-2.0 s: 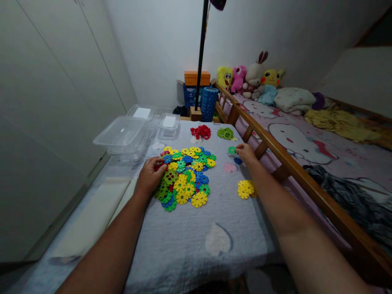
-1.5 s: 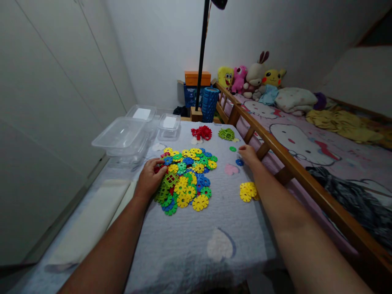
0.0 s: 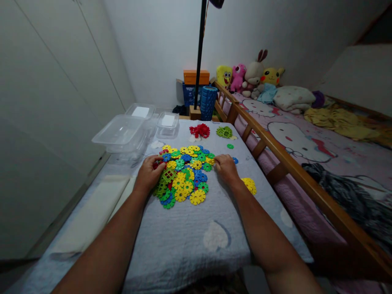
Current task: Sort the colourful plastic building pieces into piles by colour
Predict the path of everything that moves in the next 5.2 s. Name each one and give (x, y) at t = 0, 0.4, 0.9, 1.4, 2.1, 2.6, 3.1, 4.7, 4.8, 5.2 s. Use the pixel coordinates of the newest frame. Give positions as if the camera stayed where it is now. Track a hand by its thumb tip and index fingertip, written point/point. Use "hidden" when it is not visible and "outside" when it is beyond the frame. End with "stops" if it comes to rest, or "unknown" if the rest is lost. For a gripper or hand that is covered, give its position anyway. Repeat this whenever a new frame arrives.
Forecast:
small yellow flower disc: (211, 162) (239, 168) (249, 184) hidden hidden hidden hidden hidden hidden hidden
small green flower disc: (208, 167) (208, 167) (208, 167) (208, 167) (212, 167) (236, 145) (233, 146) hidden hidden hidden
small green flower disc: (211, 156) (211, 156) (211, 156) (211, 156) (211, 156) (211, 156) (211, 156) (234, 148) stops
right hand: (216, 161)/(212, 161) (242, 166)/(238, 166) (253, 183)/(248, 183) (220, 171)/(215, 168) (215, 166)/(214, 164) (236, 147)/(238, 145) (232, 145)/(232, 143) (238, 150)/(238, 148) (237, 149)/(236, 147) (210, 165)/(210, 162)

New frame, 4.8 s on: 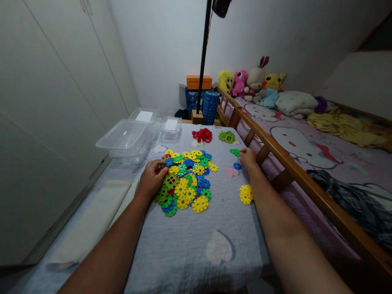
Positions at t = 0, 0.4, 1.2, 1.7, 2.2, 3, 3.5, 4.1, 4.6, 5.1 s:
small yellow flower disc: (213, 167) (213, 167) (231, 175) (245, 192) hidden hidden hidden hidden hidden hidden
small yellow flower disc: hidden hidden hidden hidden (207, 171) (212, 171) (249, 192) hidden hidden hidden
large yellow flower disc: (200, 204) (200, 204) (200, 204) (200, 204) (200, 204) (200, 204) (200, 204) (200, 204) (201, 202) (203, 188)
right hand: (240, 155)/(239, 153) (213, 171)/(213, 167) (233, 174)/(232, 173) (247, 192)/(243, 192) (214, 177)/(209, 173) (214, 171)/(214, 171) (254, 196)/(252, 196) (228, 192)/(226, 191) (200, 203)/(198, 198) (203, 187)/(205, 184)

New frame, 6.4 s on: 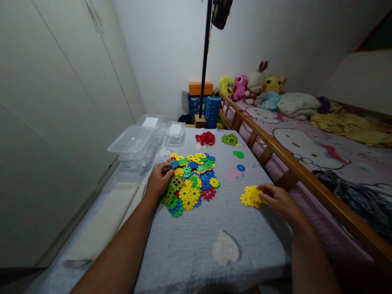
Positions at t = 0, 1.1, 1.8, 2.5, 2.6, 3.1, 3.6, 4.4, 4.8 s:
small yellow flower disc: (214, 182) (214, 182) (216, 184) (217, 184) (216, 184) (245, 188) hidden hidden hidden
right hand: (258, 193)/(254, 191) (231, 187)/(228, 184) (218, 183)/(216, 182) (218, 183)/(217, 181) (218, 183)/(216, 182) (243, 185)/(244, 184) (235, 187)/(232, 186) (213, 201)/(210, 200) (217, 204)/(214, 198)

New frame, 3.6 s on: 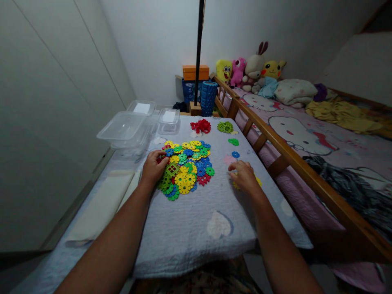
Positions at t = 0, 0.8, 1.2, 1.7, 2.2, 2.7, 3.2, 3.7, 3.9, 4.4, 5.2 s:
red gear piece: (204, 180) (203, 183) (207, 184) (208, 154) (202, 127) (202, 126) hidden hidden hidden hidden hidden
small green flower disc: (210, 171) (210, 171) (210, 171) (210, 171) (210, 171) (210, 171) (210, 171) (210, 169) (211, 169) (232, 141) (233, 141)
right hand: (230, 173)/(227, 172) (208, 186)/(206, 185) (212, 189)/(210, 183) (214, 158)/(211, 154) (204, 130)/(203, 129) (201, 130)/(200, 127) (208, 141)/(206, 141) (214, 175)/(210, 169) (215, 169)/(214, 166) (233, 141)/(236, 140) (235, 158)/(232, 154)

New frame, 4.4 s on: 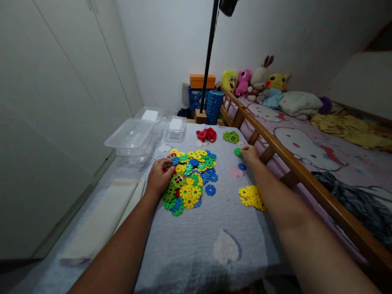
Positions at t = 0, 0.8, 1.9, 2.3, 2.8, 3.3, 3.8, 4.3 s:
small blue flower disc: (210, 190) (210, 190) (233, 168) (248, 167) (248, 168) (248, 169) hidden hidden
small blue flower disc: (214, 178) (214, 178) (214, 178) (214, 178) (214, 178) (214, 176) (242, 167) (245, 170)
right hand: (239, 151)/(242, 151) (241, 169)/(238, 166) (235, 168)/(236, 168) (251, 167)/(252, 166) (242, 166)/(240, 164) (215, 180)/(213, 174) (246, 166)/(245, 165) (250, 169)/(248, 168)

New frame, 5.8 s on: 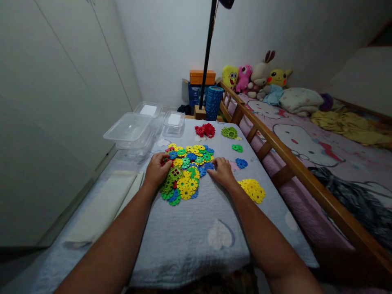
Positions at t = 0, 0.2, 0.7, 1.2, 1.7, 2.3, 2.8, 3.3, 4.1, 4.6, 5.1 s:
small blue flower disc: (209, 167) (211, 166) (238, 162) hidden hidden hidden hidden hidden hidden hidden hidden
small blue flower disc: (202, 171) (202, 171) (202, 171) (202, 171) (202, 171) (207, 172) (222, 164) (250, 161) (247, 165) (247, 165) hidden
small blue flower disc: hidden hidden hidden hidden hidden hidden (208, 173) (208, 173) (208, 173) (209, 172) (240, 160)
right hand: (209, 169)/(211, 165) (216, 167)/(216, 166) (242, 163)/(241, 162) (231, 161)/(230, 161) (202, 173)/(201, 167) (208, 175)/(209, 172) (225, 163)/(225, 163) (254, 161)/(253, 160) (223, 164)/(221, 162) (209, 174)/(208, 170) (244, 158)/(244, 158)

